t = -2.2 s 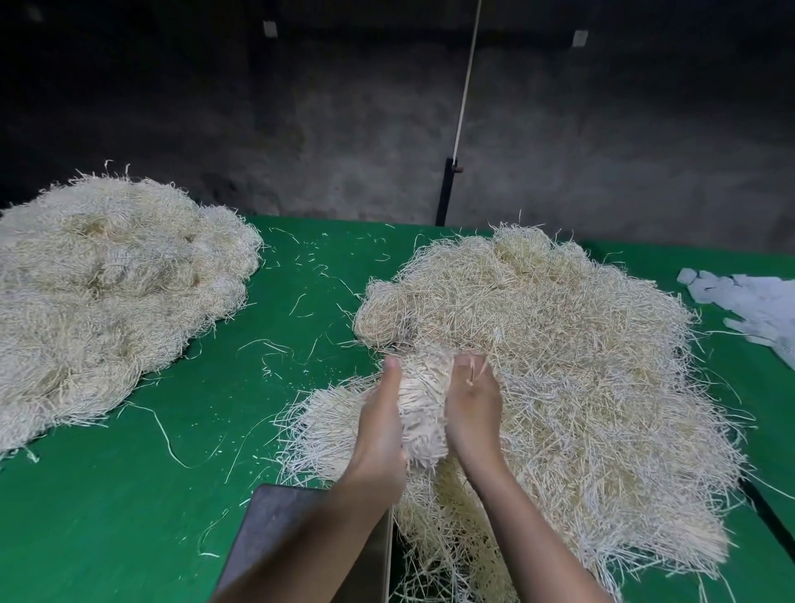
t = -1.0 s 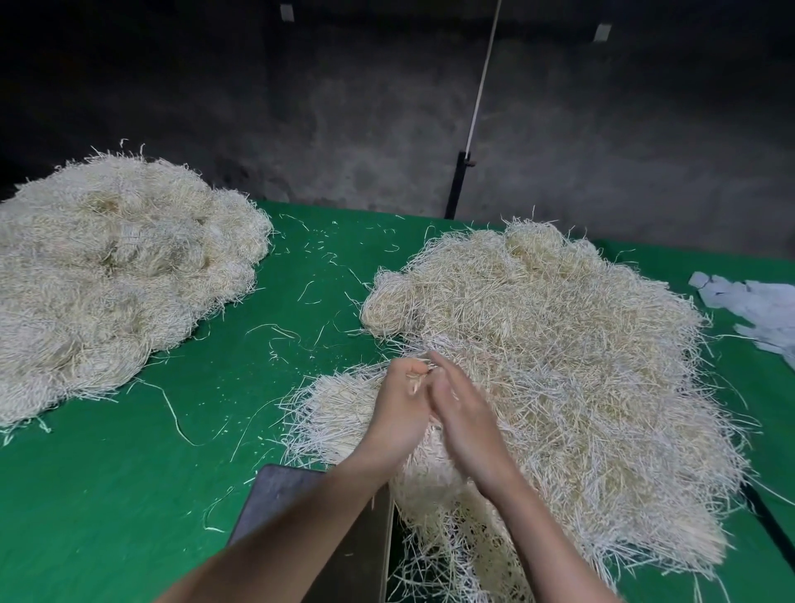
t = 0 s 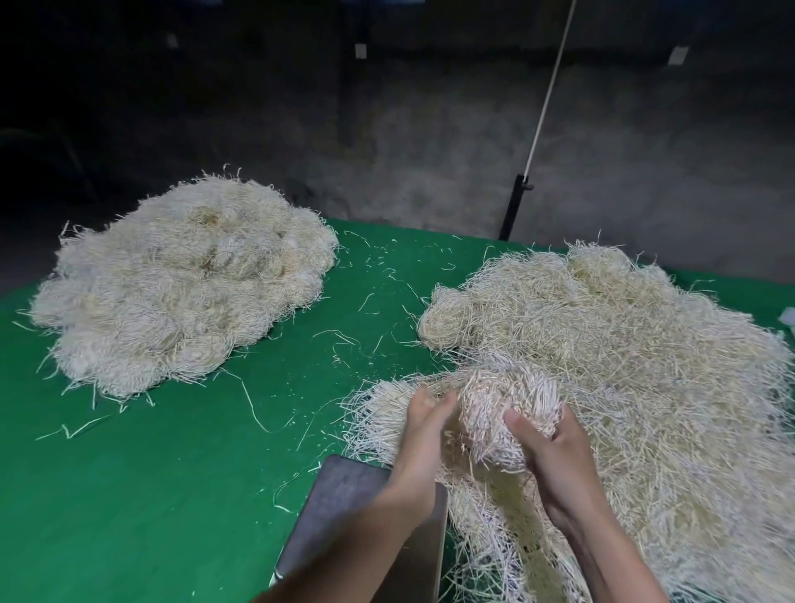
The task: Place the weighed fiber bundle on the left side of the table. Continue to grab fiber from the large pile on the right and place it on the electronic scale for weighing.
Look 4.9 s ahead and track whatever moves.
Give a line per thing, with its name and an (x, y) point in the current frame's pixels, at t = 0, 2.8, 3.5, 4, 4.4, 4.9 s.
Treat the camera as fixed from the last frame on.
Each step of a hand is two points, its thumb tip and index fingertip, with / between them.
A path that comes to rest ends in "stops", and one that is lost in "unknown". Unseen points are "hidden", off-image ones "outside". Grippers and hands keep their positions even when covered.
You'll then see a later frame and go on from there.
pale straw fiber bundle: (507, 413) (289, 288) (289, 288) hidden hidden hidden
pale straw fiber bundle: hidden hidden hidden (628, 433) (585, 374) (578, 338)

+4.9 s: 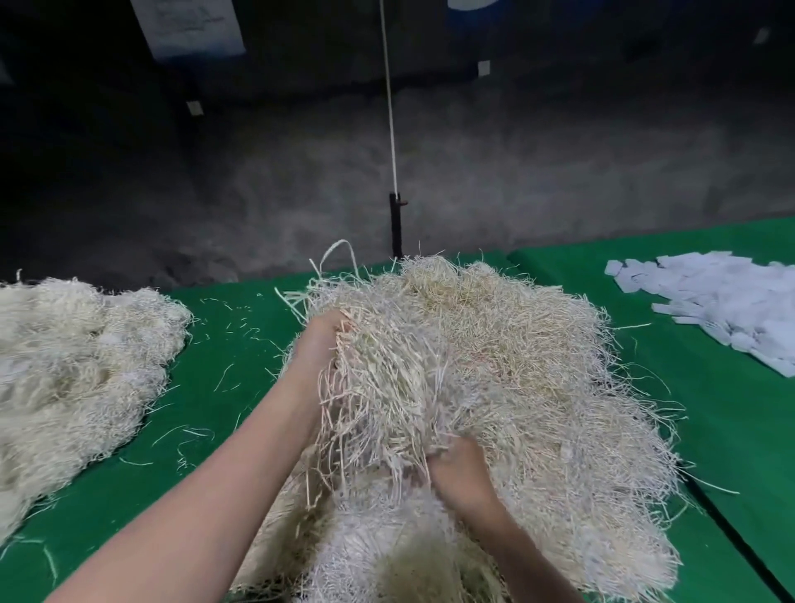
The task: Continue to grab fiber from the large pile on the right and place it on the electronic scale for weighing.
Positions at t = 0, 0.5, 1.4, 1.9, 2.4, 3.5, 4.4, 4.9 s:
pale straw fiber bundle: (383, 373) (422, 377) (355, 367) (338, 357) (387, 360) (352, 266) (353, 363) (247, 511)
left hand: (358, 327)/(364, 328) (407, 398)/(390, 369) (330, 331)/(333, 338) (334, 342)/(346, 338) (390, 353)/(374, 342) (370, 288)/(373, 270) (376, 395)/(343, 339) (159, 489)/(251, 454)
right hand: (416, 464)/(415, 460) (423, 405)/(420, 387) (410, 443)/(418, 387) (392, 455)/(386, 449) (404, 421)/(397, 408) (358, 455)/(359, 457) (380, 314)/(364, 316) (284, 423)/(328, 413)

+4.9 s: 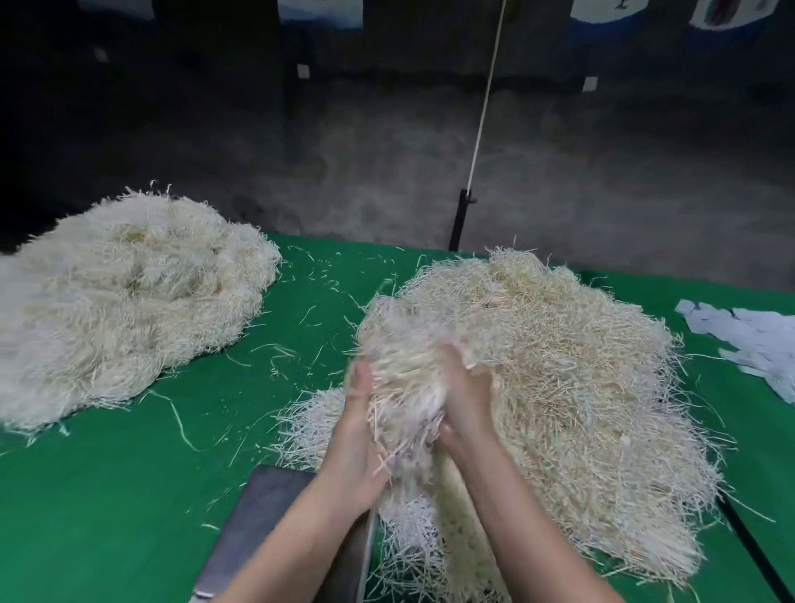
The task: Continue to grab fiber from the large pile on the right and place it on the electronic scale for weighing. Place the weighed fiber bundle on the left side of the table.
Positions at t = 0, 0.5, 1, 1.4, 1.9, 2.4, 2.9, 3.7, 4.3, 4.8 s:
pale straw fiber bundle: (405, 392) (272, 499) (283, 517) (272, 529) (269, 531) (269, 531) (269, 531) (277, 476) (321, 420) (319, 412)
left hand: (372, 352)/(403, 356) (275, 480)/(275, 468) (243, 492)/(268, 460) (245, 482)/(253, 467) (223, 470)/(223, 454) (227, 465)/(226, 452) (229, 466)/(229, 453) (238, 446)/(225, 421) (310, 353)/(344, 371) (339, 332)/(323, 320)
right hand: (431, 341)/(448, 349) (243, 565)/(278, 448) (306, 528)/(332, 461) (283, 546)/(316, 462) (346, 523)/(331, 457) (349, 508)/(331, 456) (346, 511)/(330, 460) (300, 480)/(298, 441) (323, 354)/(359, 308) (327, 365)/(298, 368)

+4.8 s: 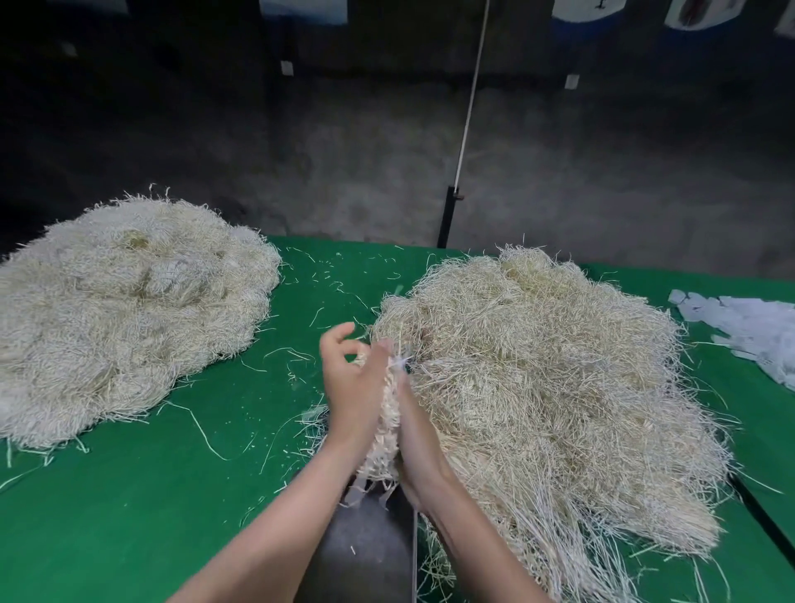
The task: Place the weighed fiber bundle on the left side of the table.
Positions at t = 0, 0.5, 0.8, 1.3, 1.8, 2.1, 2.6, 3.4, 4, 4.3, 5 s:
pale straw fiber bundle: (381, 416) (393, 385) (390, 412) (384, 410) (380, 406) (408, 427) (386, 407) (424, 433) (407, 401) (415, 418) (409, 435)
left hand: (387, 336)/(369, 325) (377, 365)/(405, 372) (397, 390)/(399, 378) (376, 347)/(387, 362) (369, 339)/(391, 377) (412, 354)/(392, 346) (371, 357)/(386, 376) (405, 374)/(406, 406) (381, 337)/(396, 363) (401, 375)/(411, 387) (406, 352)/(404, 368)
right hand: (384, 369)/(350, 374) (406, 377)/(403, 370) (383, 342)/(377, 322) (391, 367)/(380, 388) (393, 377)/(381, 419) (413, 354)/(398, 344) (396, 391)/(387, 409) (436, 402)/(438, 374) (408, 393)/(401, 397) (430, 376)/(414, 413) (421, 364)/(401, 367)

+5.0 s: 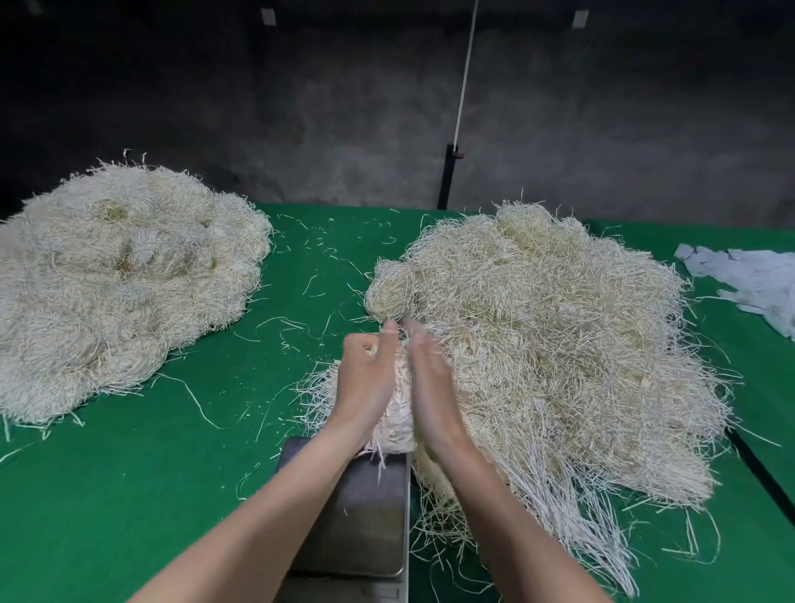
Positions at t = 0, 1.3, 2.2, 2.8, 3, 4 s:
pale straw fiber bundle: (394, 400) (409, 394) (410, 410) (420, 391) (418, 403) (381, 393)
left hand: (390, 316)/(389, 332) (391, 323)/(398, 338) (394, 358)/(404, 378) (415, 338)/(413, 359) (394, 358)/(402, 389) (375, 358)/(339, 361)
right hand: (405, 328)/(386, 331) (425, 327)/(411, 333) (426, 370)/(417, 385) (437, 350)/(426, 349) (402, 375)/(422, 373) (400, 405)/(415, 395)

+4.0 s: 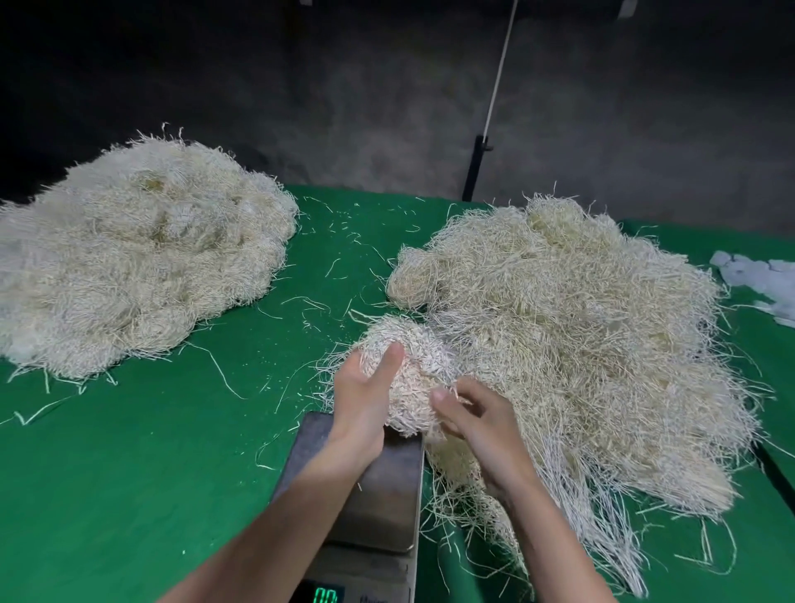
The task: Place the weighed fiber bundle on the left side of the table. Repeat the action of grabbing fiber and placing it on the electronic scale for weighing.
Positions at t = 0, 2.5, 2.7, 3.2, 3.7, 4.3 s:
pale straw fiber bundle: (404, 373) hidden (80, 236) hidden hidden hidden

